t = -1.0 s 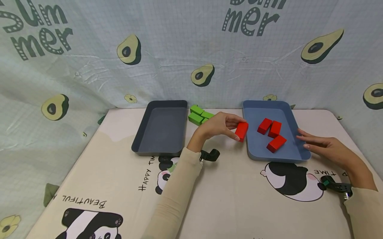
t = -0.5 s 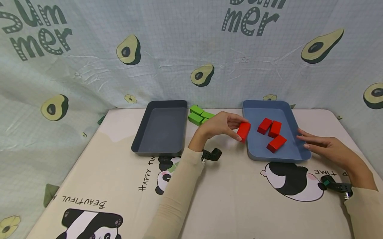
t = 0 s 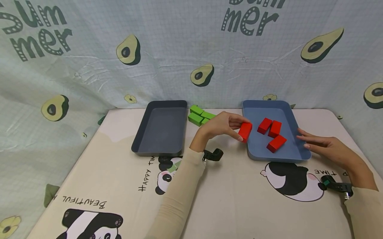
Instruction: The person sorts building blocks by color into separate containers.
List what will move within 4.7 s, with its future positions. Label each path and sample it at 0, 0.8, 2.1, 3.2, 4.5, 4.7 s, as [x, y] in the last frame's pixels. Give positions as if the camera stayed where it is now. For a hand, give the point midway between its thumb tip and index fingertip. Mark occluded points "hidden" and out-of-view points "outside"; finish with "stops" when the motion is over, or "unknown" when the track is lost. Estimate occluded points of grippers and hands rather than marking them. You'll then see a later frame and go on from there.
red block: [245, 131] [249, 132] [255, 136] [261, 135] [263, 135] [264, 136]
left hand: [244, 131] [247, 132] [254, 136] [260, 134] [262, 136] [264, 136]

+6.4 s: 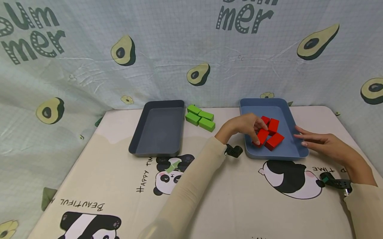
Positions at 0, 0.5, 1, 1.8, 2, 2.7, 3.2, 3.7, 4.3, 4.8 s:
left hand: [261, 137] [261, 137] [258, 135] [217, 132] [207, 133] [159, 131] [135, 126] [131, 127] [132, 128] [136, 131]
right hand: [295, 141] [295, 141] [294, 140] [295, 140] [294, 139] [260, 136] [238, 135] [220, 129] [212, 124] [206, 127]

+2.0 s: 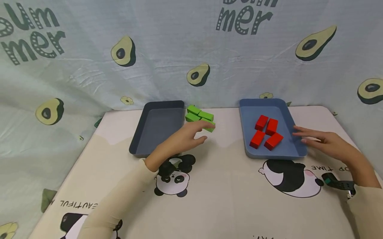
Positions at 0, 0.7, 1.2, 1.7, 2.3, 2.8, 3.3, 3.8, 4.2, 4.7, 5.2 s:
green block: [208, 125] [208, 125] [208, 125] [208, 125] [208, 125] [204, 127] [204, 127] [205, 133] [201, 136] stops
left hand: [208, 133] [159, 131] [135, 127] [131, 127] [132, 129] [136, 131] stops
right hand: [293, 139] [260, 136] [238, 135] [220, 129] [212, 124] [206, 128] [204, 126] [204, 133] [199, 136] [197, 137] [196, 138]

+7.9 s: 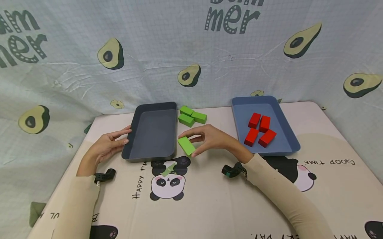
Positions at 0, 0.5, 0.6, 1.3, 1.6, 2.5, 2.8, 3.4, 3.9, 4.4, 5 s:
green block: [187, 147] [182, 145] [182, 144] [178, 143] [176, 142] [172, 140] [171, 138] [167, 135] [161, 136] [157, 137] [154, 137]
right hand: [184, 147] [179, 145] [178, 144] [175, 144] [173, 143] [169, 141] [167, 139] [163, 136] [157, 136] [153, 137] [150, 137]

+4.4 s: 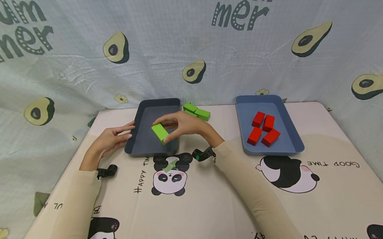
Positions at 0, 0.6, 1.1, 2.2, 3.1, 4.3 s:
green block: [160, 133] [157, 133] [154, 133] [150, 138] [154, 143] [154, 143]
right hand: [157, 133] [154, 133] [151, 133] [146, 137] [179, 118] [199, 114]

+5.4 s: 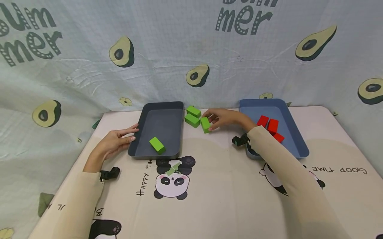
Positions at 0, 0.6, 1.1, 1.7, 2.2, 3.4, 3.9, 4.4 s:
green block: [205, 125] [207, 124] [205, 121] [206, 121] [205, 120] [201, 122] [198, 123] [195, 124]
right hand: [203, 123] [204, 124] [203, 121] [203, 121] [201, 120] [198, 122] [195, 122] [192, 123]

